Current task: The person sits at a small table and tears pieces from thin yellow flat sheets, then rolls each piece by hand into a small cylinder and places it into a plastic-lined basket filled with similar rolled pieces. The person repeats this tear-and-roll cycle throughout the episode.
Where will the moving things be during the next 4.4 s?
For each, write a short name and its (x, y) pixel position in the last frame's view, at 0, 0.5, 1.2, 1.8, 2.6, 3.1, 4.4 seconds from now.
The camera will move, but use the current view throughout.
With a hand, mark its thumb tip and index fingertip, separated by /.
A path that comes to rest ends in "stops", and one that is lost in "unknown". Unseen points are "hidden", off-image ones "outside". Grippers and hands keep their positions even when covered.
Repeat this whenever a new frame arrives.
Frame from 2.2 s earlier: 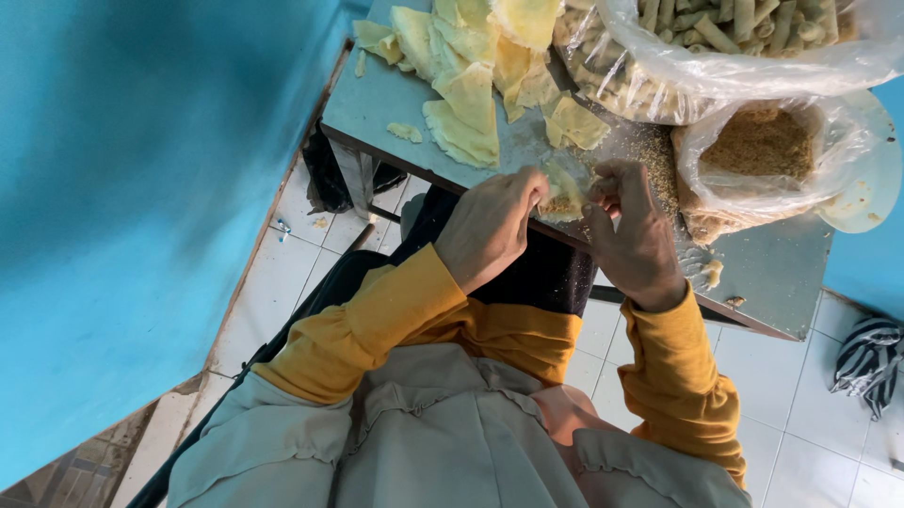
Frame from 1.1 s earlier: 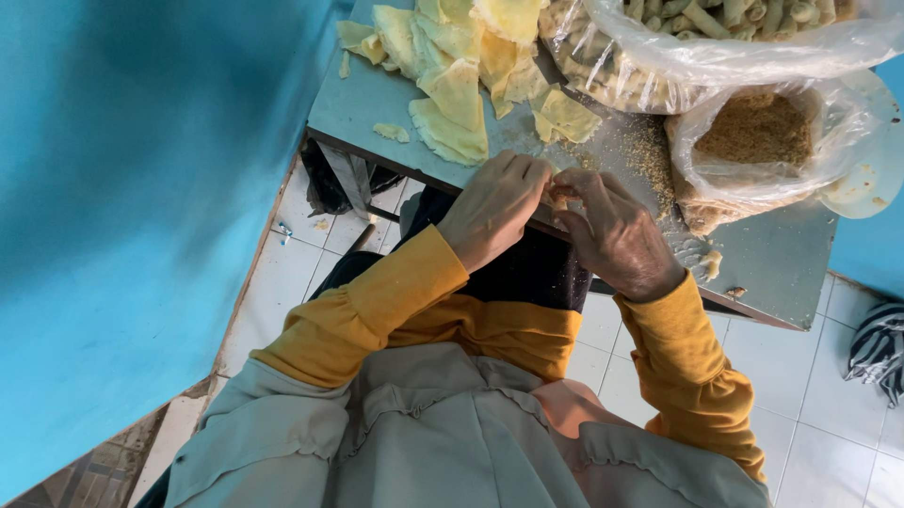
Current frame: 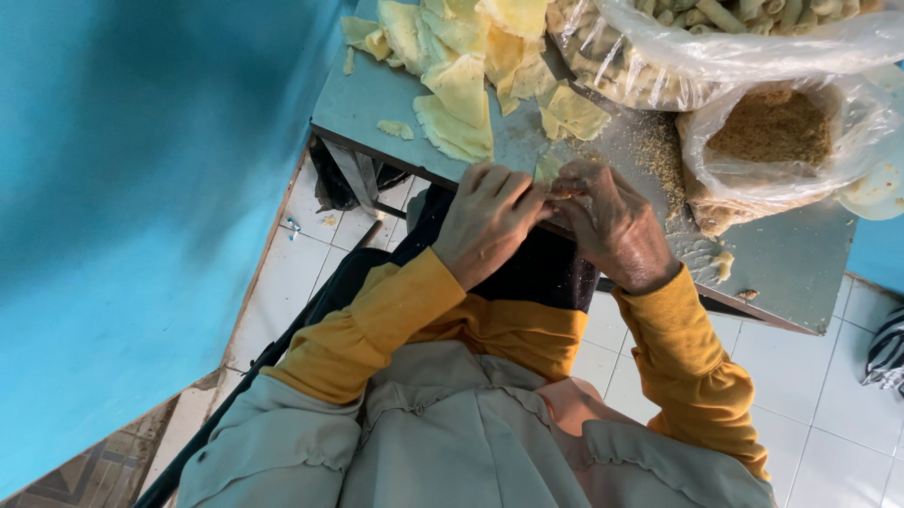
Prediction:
thin yellow wrapper with filling: (548, 181) (557, 167) (562, 159) (559, 155) (556, 157) hidden hidden
pale yellow triangular wrapper: hidden hidden hidden hidden hidden (457, 100) (574, 187)
left hand: (541, 209)/(539, 191) (540, 189)/(542, 179) (537, 178)/(542, 165) (537, 186)/(543, 171) (492, 130)/(492, 71) (433, 103)/(446, 55) (574, 211)/(577, 165)
right hand: (560, 202)/(569, 176) (566, 172)/(567, 144) (575, 172)/(575, 146) (566, 179)/(566, 149) (571, 172)/(579, 115) (591, 90)/(599, 28) (616, 187)/(633, 137)

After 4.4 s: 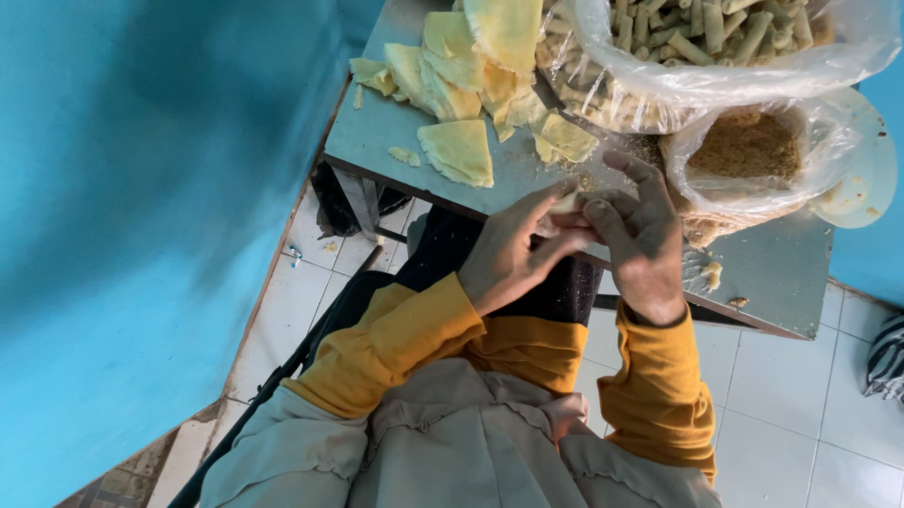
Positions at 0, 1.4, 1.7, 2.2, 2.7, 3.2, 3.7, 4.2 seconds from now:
pale yellow triangular wrapper: (568, 206) (544, 204) stops
left hand: (569, 229)/(570, 186) (520, 190)/(531, 150) (519, 239)/(527, 213) (505, 235)/(520, 212) (514, 238)/(528, 215) (519, 239)/(530, 220) (520, 238)/(530, 218) (528, 239)/(538, 216)
right hand: (608, 205)/(621, 159) (574, 203)/(586, 166) (618, 233)/(614, 198) (726, 325)/(701, 276) (640, 236)/(603, 213) (597, 207)/(564, 176) (616, 162)/(582, 164) (569, 85)/(562, 80)

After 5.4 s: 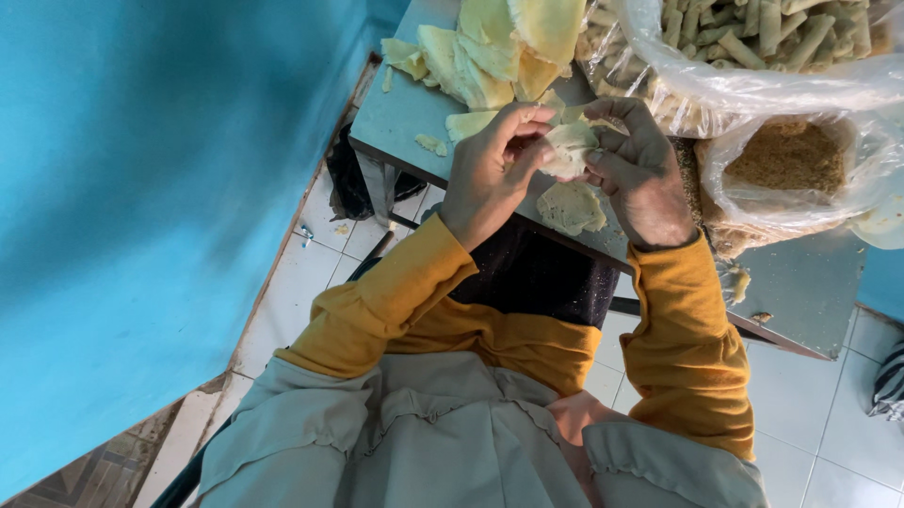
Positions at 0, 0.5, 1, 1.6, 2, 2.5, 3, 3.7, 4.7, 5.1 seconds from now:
torn yellow wrapper piece: (568, 148) (526, 65) (490, 59) stops
small yellow wrapper scrap: hidden (582, 96) (573, 106) (568, 155) (583, 168) (562, 207) (555, 191) hidden hidden hidden
left hand: (546, 145)/(550, 113) (506, 60)/(525, 37) (547, 110)/(547, 68) (559, 139)/(561, 134) (568, 152)/(557, 147) (529, 96)/(546, 79) (528, 223)/(534, 209) (530, 216)/(545, 197) (536, 219)/(545, 213) (534, 219)/(541, 209)
right hand: (595, 158)/(593, 109) (610, 98)/(606, 78) (586, 107)/(596, 76) (586, 151)/(606, 91) (607, 169)/(627, 116) (558, 212)/(557, 147) (571, 208)/(592, 153) (730, 171)/(762, 148) (669, 196)/(686, 176) (578, 205)/(593, 186)

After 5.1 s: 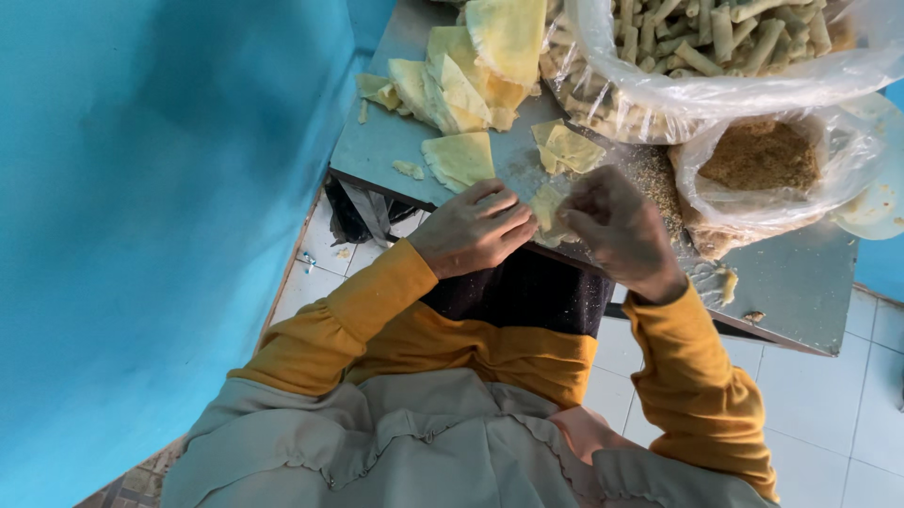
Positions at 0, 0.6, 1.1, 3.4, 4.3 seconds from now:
left hand: (522, 232)/(528, 222) (552, 221)/(553, 215) (533, 223)/(536, 216) outside/(449, 479) (536, 218)/(532, 213)
right hand: (565, 216)/(578, 196) (631, 208)/(651, 187) (577, 205)/(591, 185) (602, 236)/(605, 222) (590, 227)/(590, 193)

